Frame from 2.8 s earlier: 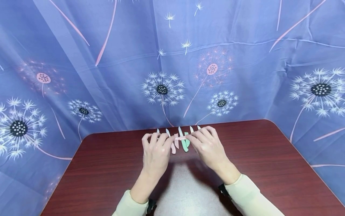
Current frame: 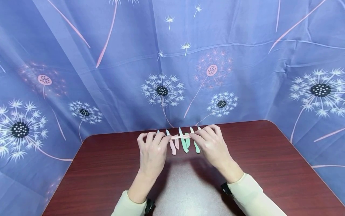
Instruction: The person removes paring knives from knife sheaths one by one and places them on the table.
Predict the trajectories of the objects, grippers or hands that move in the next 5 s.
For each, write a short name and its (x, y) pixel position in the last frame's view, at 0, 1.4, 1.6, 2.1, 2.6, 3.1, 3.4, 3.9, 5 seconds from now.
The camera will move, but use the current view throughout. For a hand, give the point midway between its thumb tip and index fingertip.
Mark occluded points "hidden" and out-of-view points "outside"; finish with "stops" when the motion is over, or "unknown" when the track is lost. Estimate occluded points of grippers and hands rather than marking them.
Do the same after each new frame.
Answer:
pink paring knife: (174, 137) (172, 136) (170, 135) (169, 134) (164, 131) (162, 131) (159, 132) (153, 135) (143, 137)
pink knife sheath: (187, 136) (190, 134) (192, 132) (193, 131) (194, 131) (194, 131) (193, 132) (186, 135) (154, 138)
left hand: (170, 136) (166, 135) (165, 134) (164, 133) (162, 134) (164, 136) (162, 138) (156, 139) (145, 140)
right hand: (195, 136) (196, 133) (197, 133) (198, 132) (196, 132) (196, 132) (194, 133) (187, 136) (155, 136)

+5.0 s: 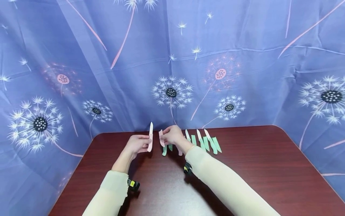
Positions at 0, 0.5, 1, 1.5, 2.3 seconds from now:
pink paring knife: (151, 137) (151, 141) (152, 144) stops
pink knife sheath: (161, 138) (159, 142) (158, 144) hidden hidden
right hand: (163, 137) (162, 140) (160, 145) (161, 148) (161, 148)

